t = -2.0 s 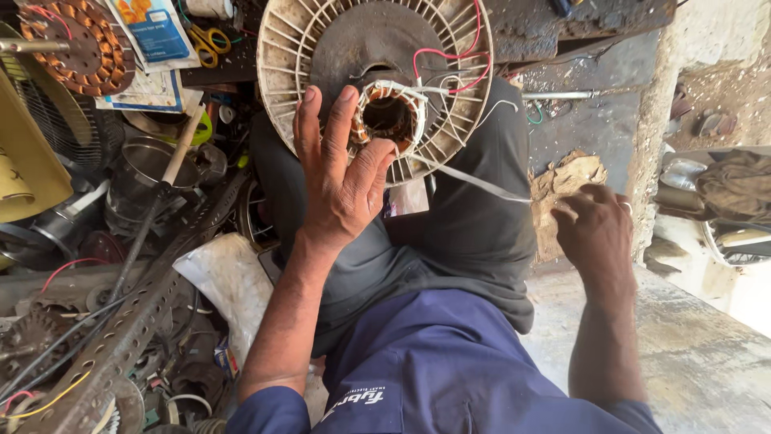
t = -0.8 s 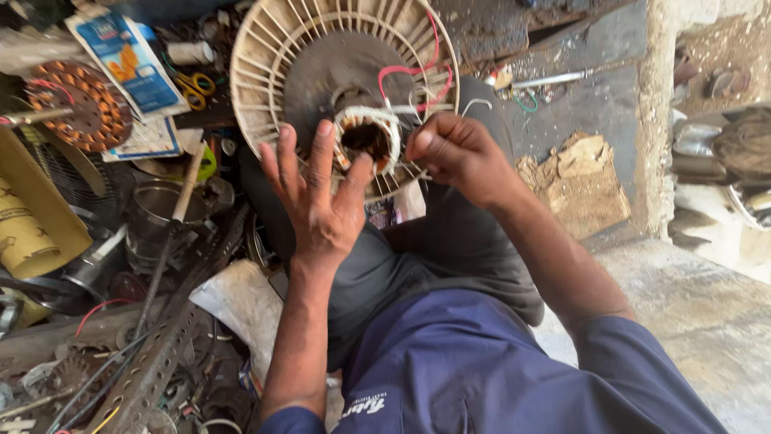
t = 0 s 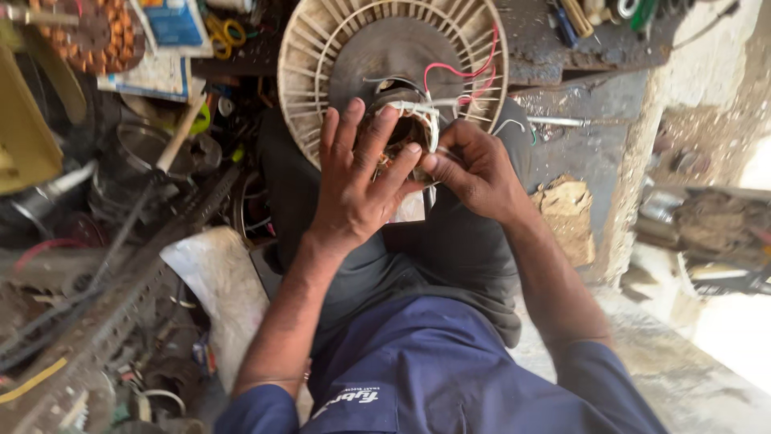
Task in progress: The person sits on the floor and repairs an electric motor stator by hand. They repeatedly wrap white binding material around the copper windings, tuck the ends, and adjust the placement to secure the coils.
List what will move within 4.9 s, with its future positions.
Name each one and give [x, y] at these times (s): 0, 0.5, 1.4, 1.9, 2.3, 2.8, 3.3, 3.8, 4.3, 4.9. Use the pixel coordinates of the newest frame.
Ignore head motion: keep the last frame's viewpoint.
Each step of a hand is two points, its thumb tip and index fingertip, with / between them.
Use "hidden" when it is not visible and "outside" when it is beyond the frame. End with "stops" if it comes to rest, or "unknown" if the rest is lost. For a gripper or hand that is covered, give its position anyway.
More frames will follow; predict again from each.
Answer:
copper-wound motor stator: [404, 135] [410, 125] [414, 123] [412, 125] [411, 127] [408, 124] [408, 124] [408, 124] [408, 124] [414, 129]
white binding strip: [431, 187] [440, 135] [439, 164] [438, 159] [438, 151] [403, 221] [419, 190] [418, 190] [405, 211] [410, 175]
left hand: [417, 173]/[406, 147] [401, 120]/[384, 85] [388, 197]/[382, 168] [424, 279]/[430, 279] [469, 245]/[470, 252] [365, 214]/[367, 197] [411, 228]/[413, 160] [414, 231]/[422, 155] [396, 191]/[396, 181] [399, 148]/[397, 129]
right hand: [431, 165]/[440, 161] [425, 133]/[456, 140] [450, 153]/[454, 153] [446, 153]/[452, 150] [446, 155]/[449, 155] [432, 179]/[438, 166] [424, 211]/[425, 179] [411, 214]/[408, 199] [418, 188]/[421, 190] [417, 180]/[409, 170]

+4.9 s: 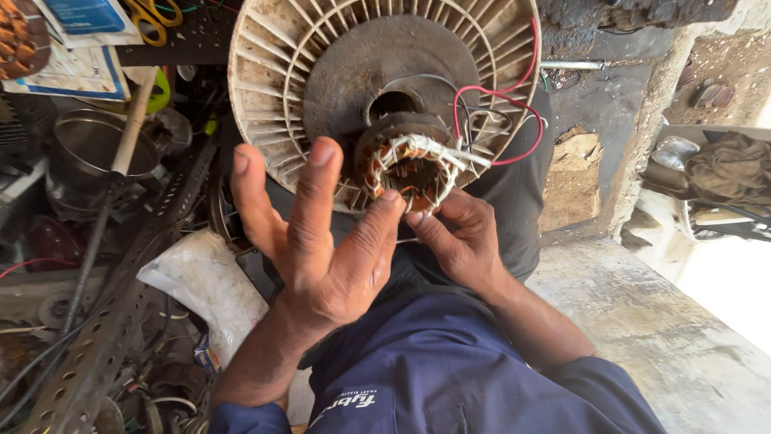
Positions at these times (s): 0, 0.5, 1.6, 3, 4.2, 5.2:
copper-wound motor stator: [410, 166] [409, 166] [395, 167] [396, 158] stops
white binding strip: [407, 223] [409, 222] [397, 271] [415, 211] [486, 195] [431, 200]
left hand: [394, 209]/[391, 190] [398, 199]/[393, 190] [410, 234]/[416, 226] [408, 216]/[398, 202] [414, 206]/[410, 204] [418, 199]/[401, 193]
right hand: [413, 214]/[404, 200] [411, 220]/[399, 207] [434, 254]/[410, 251] [415, 197]/[412, 188] [487, 215]/[533, 184] [461, 189]/[458, 201]

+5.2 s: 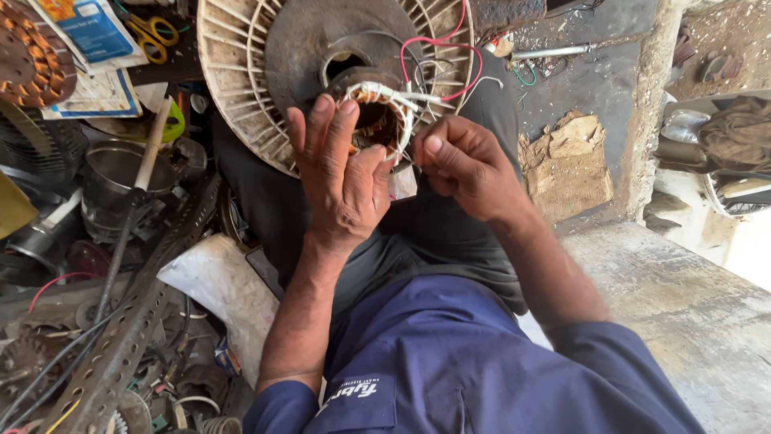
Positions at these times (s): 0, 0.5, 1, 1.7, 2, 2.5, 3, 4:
copper-wound motor stator: [375, 119] [368, 121] [372, 116] [371, 114] [387, 175] [355, 147] [332, 119] [318, 105]
white binding strip: [407, 157] [401, 150] [395, 153] [405, 142] [416, 142] [371, 124] [358, 82] [345, 75]
left hand: [392, 154]/[376, 151] [389, 151]/[383, 146] [385, 158]/[377, 156] [404, 153]/[406, 147] [405, 173]/[412, 168] [377, 128]/[373, 125] [360, 72]/[365, 62] [332, 70]/[349, 1]
right hand: [434, 142]/[433, 156] [402, 156]/[415, 129] [408, 155]/[404, 152] [417, 145]/[407, 143] [409, 140]/[397, 145] [374, 109]/[364, 113] [360, 93]/[353, 86] [353, 82]/[352, 71]

